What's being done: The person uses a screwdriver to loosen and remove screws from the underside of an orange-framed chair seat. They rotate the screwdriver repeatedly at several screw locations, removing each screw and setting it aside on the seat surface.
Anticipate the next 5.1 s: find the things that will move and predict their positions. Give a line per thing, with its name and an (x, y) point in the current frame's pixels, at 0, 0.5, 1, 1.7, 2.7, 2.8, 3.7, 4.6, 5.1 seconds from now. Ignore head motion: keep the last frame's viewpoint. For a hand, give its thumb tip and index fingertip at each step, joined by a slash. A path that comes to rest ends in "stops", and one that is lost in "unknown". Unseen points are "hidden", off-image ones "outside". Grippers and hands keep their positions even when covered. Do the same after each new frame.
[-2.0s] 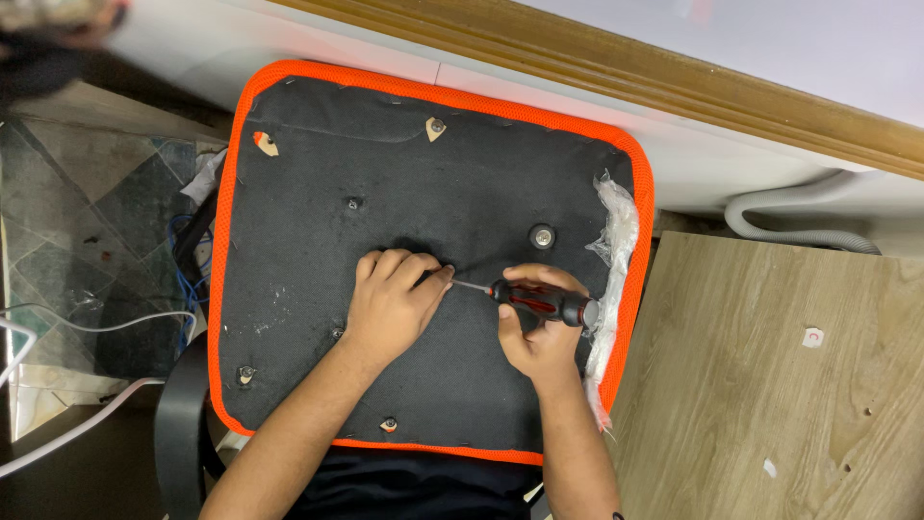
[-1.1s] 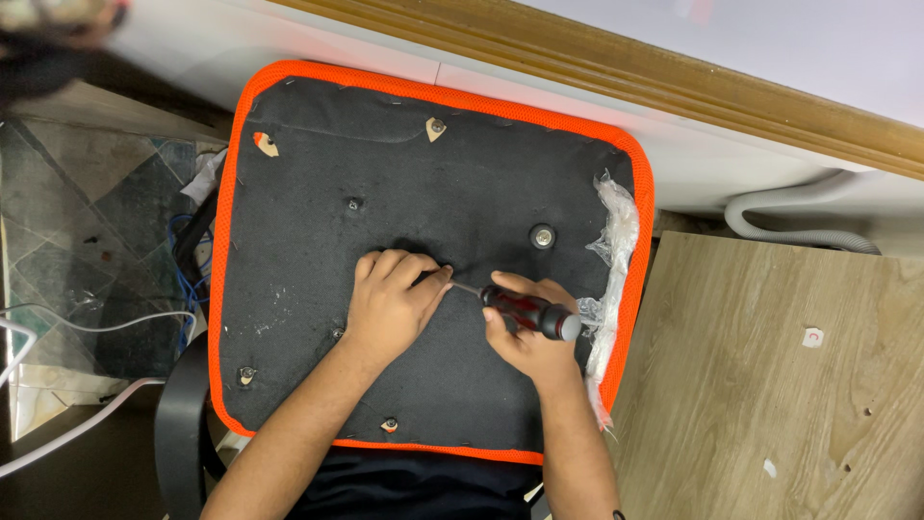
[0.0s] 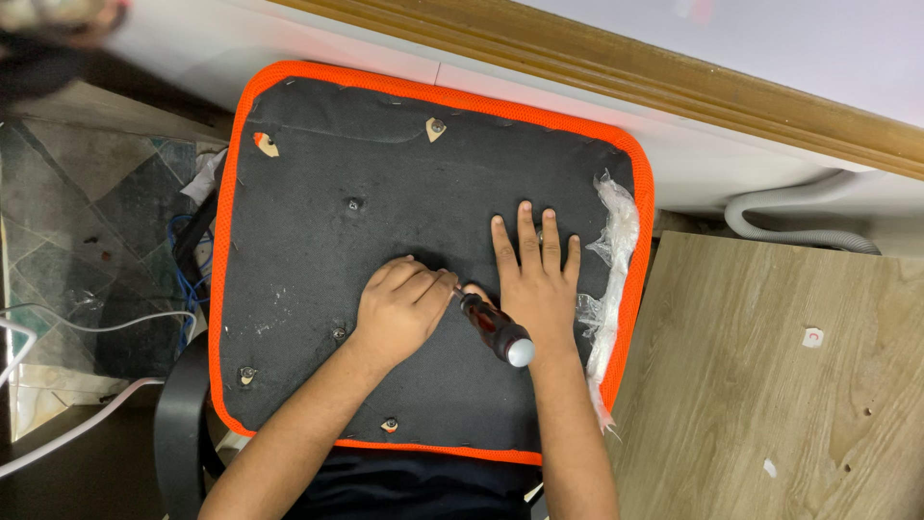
black and red screwdriver: (491, 324) (507, 318) (616, 294) (601, 303) (617, 320) (616, 320) (630, 314) (638, 271) (644, 274)
left hand: (457, 284)/(454, 277) (454, 282)/(454, 275) (471, 284)/(484, 257) (517, 275)/(530, 240) (531, 298)/(543, 247) (531, 298)/(544, 245) (534, 308)/(544, 251) stops
right hand: (467, 282)/(499, 225) (488, 295)/(491, 275) (572, 265)/(584, 244) (564, 278)/(579, 256) (579, 284)/(596, 272) (577, 284)/(594, 271) (580, 284)/(595, 265) (589, 252)/(613, 237) (597, 258)/(665, 249)

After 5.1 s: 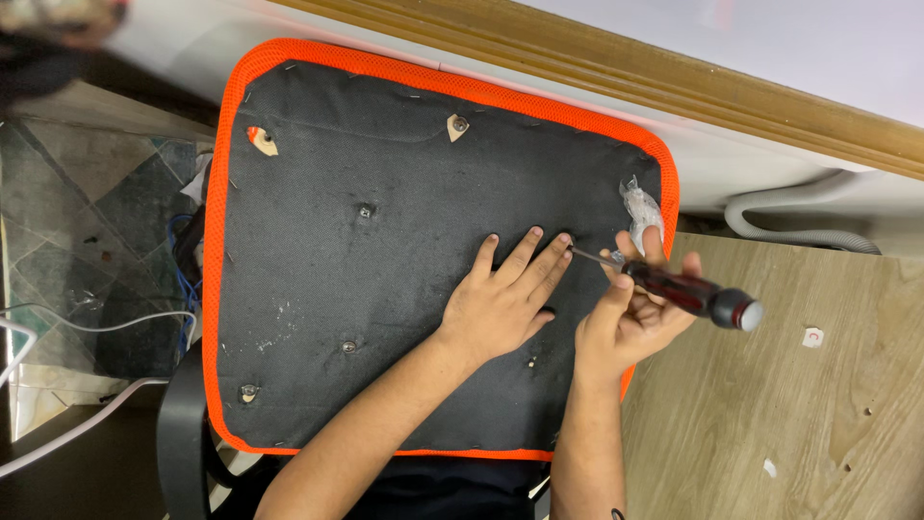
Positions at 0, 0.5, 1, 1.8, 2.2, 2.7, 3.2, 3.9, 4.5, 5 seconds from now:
black and red screwdriver: (673, 287) (666, 291) (663, 306) (669, 311) (663, 315) (671, 309) (666, 315) (673, 314) (668, 315) (662, 320)
right hand: (623, 270)/(695, 261) (629, 275)/(714, 283) (629, 291)/(727, 308) (642, 301)/(728, 322) (647, 310)/(729, 327) (653, 308)/(732, 325) (644, 313)/(729, 325) (660, 305)/(738, 320) (652, 312)/(744, 342) (651, 315)/(748, 346)

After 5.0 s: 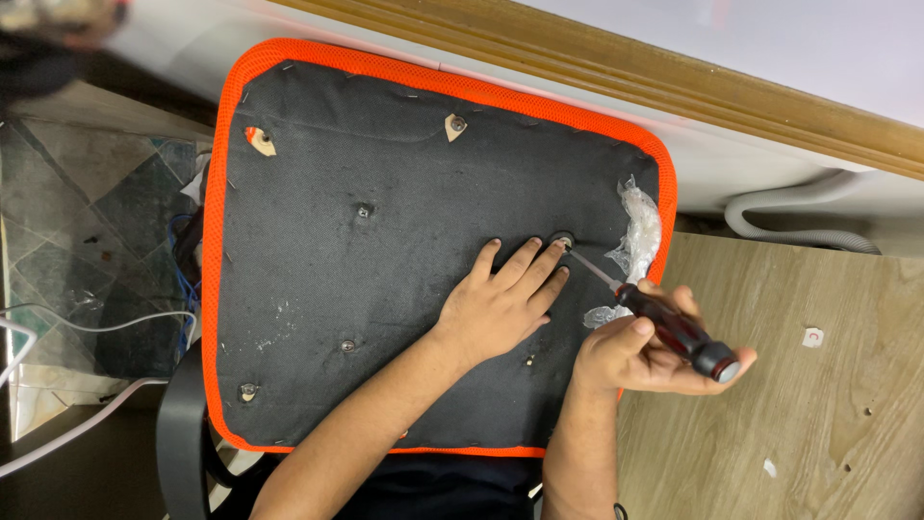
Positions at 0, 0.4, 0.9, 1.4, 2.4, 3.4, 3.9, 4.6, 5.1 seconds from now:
black and red screwdriver: (661, 321) (673, 316) (667, 324) (669, 314) (681, 316) (691, 299) (683, 314) stops
right hand: (651, 316)/(747, 347) (664, 313)/(763, 341) (658, 299)/(757, 344) (653, 313)/(747, 333) (668, 302)/(741, 320) (669, 301)/(758, 317) (658, 282)/(759, 315) (662, 289)/(775, 338) (660, 297)/(776, 348)

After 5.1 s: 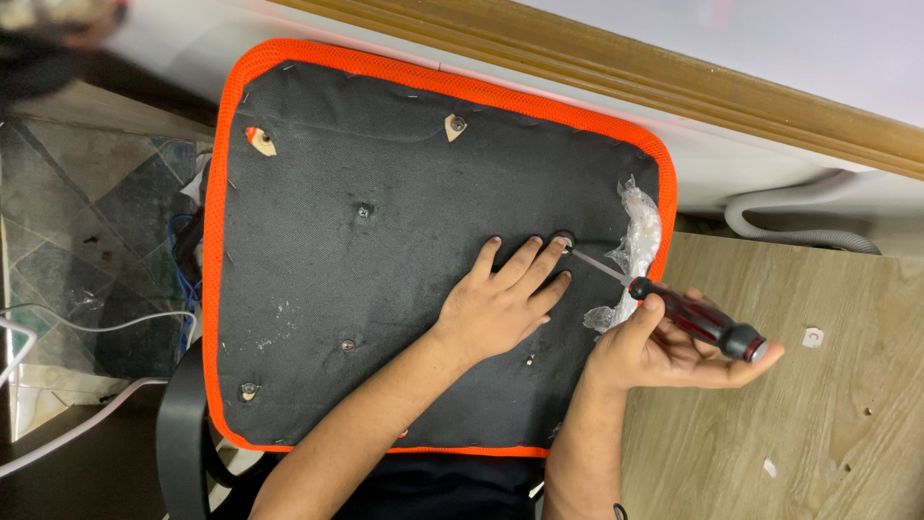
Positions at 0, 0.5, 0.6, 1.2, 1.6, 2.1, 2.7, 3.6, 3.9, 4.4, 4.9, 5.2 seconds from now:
black and red screwdriver: (681, 311) (673, 321) (674, 318) (683, 316) (683, 313) (687, 306) (688, 304) (687, 302) (673, 317) (655, 319) (663, 317) (666, 314)
right hand: (659, 297)/(775, 348) (658, 304)/(746, 337) (660, 307)/(737, 333) (674, 307)/(775, 333) (673, 309)/(758, 327) (678, 309)/(761, 324) (671, 307)/(747, 302) (670, 306)/(751, 316) (655, 307)/(744, 325) (632, 311)/(737, 364) (643, 310)/(750, 368) (644, 304)/(754, 355)

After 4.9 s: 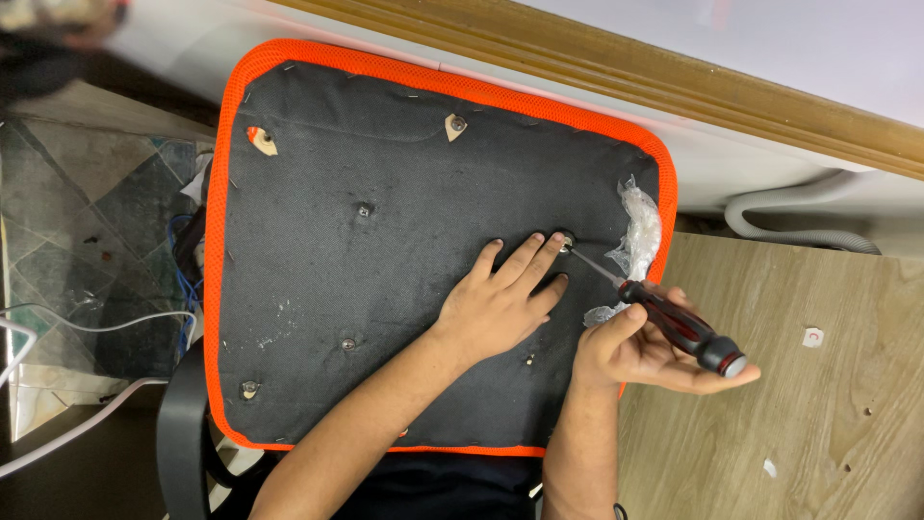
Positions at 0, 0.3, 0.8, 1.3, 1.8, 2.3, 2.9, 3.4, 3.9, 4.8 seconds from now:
black and red screwdriver: (664, 316) (667, 313) (668, 312) (672, 313) (675, 314) (676, 308) (670, 313) (677, 312) (682, 312) (560, 264)
left hand: (547, 316)/(558, 280) (550, 317)/(560, 278) (552, 316)/(560, 278) (552, 316)/(559, 279) (550, 316)/(559, 280) (550, 317)/(558, 279) (550, 318)/(560, 281) (552, 315)/(561, 280) (552, 320)/(561, 283) (539, 292)/(537, 283)
right hand: (644, 309)/(751, 367) (645, 304)/(755, 355) (646, 304)/(748, 351) (658, 309)/(761, 346) (665, 307)/(767, 344) (659, 298)/(776, 348) (646, 304)/(735, 327) (654, 299)/(736, 312) (651, 288)/(673, 267) (558, 254)/(582, 238)

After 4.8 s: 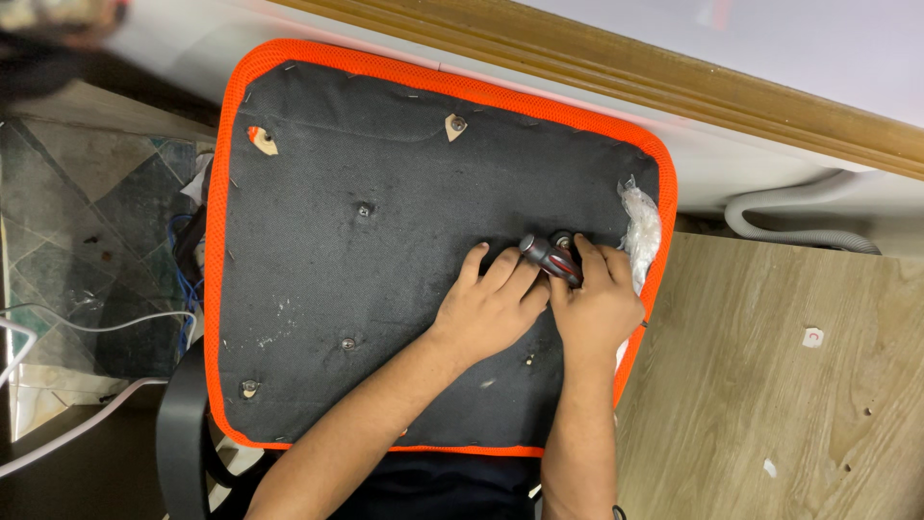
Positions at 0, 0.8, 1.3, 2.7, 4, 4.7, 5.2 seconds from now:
black and red screwdriver: (559, 264) (553, 259) (547, 264) (554, 259) (550, 291) (557, 324) (525, 310)
screw with round black spacer: (562, 241) (560, 238) (560, 241) (559, 240) (557, 259) (540, 278) (528, 272)
left hand: (538, 292)/(536, 283) (535, 286)/(522, 274) (530, 280)/(511, 280) (528, 280)/(507, 279) (522, 269)/(521, 247) (531, 297)/(538, 260) (517, 275)/(521, 255)
right hand: (557, 254)/(581, 238) (556, 257)/(566, 237) (554, 254)/(568, 238) (558, 255)/(570, 235) (561, 266)/(566, 255) (541, 277)/(555, 272) (534, 276)/(537, 273)

